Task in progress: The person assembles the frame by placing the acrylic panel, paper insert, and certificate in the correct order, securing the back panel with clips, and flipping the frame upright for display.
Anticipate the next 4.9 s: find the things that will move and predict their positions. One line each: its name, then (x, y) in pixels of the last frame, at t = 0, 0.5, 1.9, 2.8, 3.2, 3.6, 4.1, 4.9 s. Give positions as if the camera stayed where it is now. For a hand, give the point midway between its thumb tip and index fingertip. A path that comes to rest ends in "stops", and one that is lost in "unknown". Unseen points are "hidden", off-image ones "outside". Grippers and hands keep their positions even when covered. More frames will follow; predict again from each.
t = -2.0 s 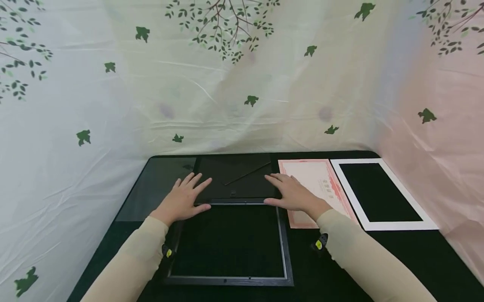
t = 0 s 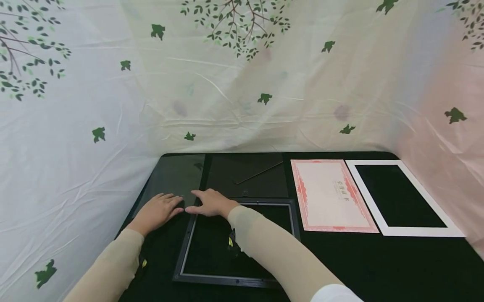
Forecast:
clear acrylic panel: (172, 183) (172, 181) (196, 185) (220, 172) (231, 175) (238, 181) (242, 188) (246, 188)
left hand: (183, 205) (185, 205) (184, 199) (206, 191) (214, 194) (214, 188) (206, 156) (204, 164)
right hand: (190, 200) (193, 198) (218, 204) (251, 196) (266, 192) (275, 190) (283, 190) (296, 174)

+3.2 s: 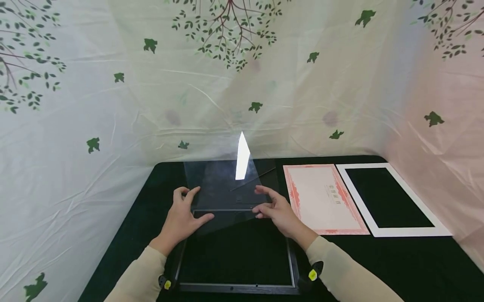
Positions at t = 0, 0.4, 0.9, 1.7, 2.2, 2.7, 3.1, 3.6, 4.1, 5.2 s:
clear acrylic panel: (223, 180) (230, 186) (234, 193) (238, 193) (239, 196) (235, 198) (236, 209) (235, 222) (236, 232) (235, 237)
left hand: (207, 200) (206, 194) (198, 163) (196, 170) (201, 183) (196, 193) (194, 203) (191, 212) (193, 220) (192, 225)
right hand: (257, 197) (266, 195) (274, 194) (286, 178) (286, 174) (287, 181) (286, 196) (284, 207) (283, 214) (283, 216)

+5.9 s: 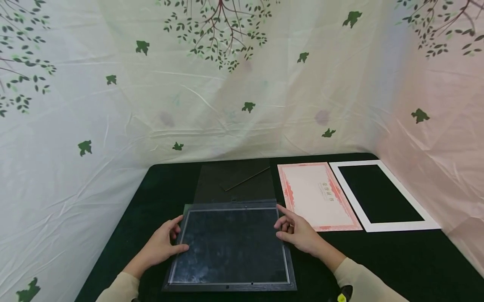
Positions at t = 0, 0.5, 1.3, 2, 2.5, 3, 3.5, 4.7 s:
right hand: (277, 218) (277, 216) (277, 216) (276, 219) (276, 223) (276, 223) (275, 225) (275, 233)

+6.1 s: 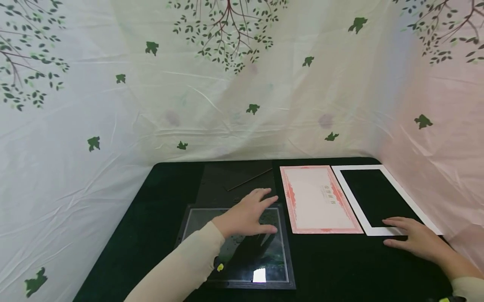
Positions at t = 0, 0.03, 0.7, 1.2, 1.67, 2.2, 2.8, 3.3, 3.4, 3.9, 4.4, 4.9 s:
white paper mat insert: (381, 198) (381, 198) (381, 198) (369, 196) (339, 195) (321, 192) (307, 190) (290, 187) (287, 184) (269, 175) (252, 165) (254, 167)
left hand: (278, 213) (280, 213) (311, 213) (313, 215) (317, 215) (307, 209) (291, 206) (277, 202) (275, 200) (260, 192) (250, 185) (255, 192)
right hand: (383, 232) (383, 232) (378, 233) (361, 226) (336, 226) (322, 227) (309, 230) (297, 231) (295, 229) (291, 210) (295, 189) (289, 188)

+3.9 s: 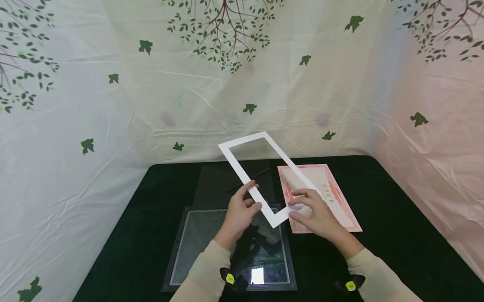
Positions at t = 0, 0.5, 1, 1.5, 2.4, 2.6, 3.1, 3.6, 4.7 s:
white paper mat insert: (267, 174) (250, 165) (252, 167) (249, 175) (238, 194) (237, 197) (236, 205) (235, 217) (231, 233)
left hand: (259, 192) (248, 185) (254, 192) (217, 186) (192, 199) (194, 202) (196, 214) (193, 231) (192, 237)
right hand: (289, 210) (294, 189) (287, 188) (288, 192) (286, 200) (286, 202) (284, 209) (282, 219) (277, 226)

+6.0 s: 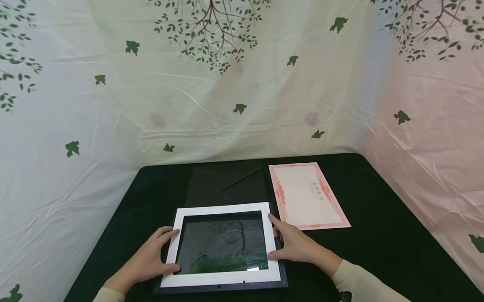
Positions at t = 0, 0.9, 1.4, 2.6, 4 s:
left hand: (183, 247) (184, 251) (184, 251) (252, 210) (286, 211)
right hand: (267, 234) (265, 241) (265, 242) (309, 208) (326, 204)

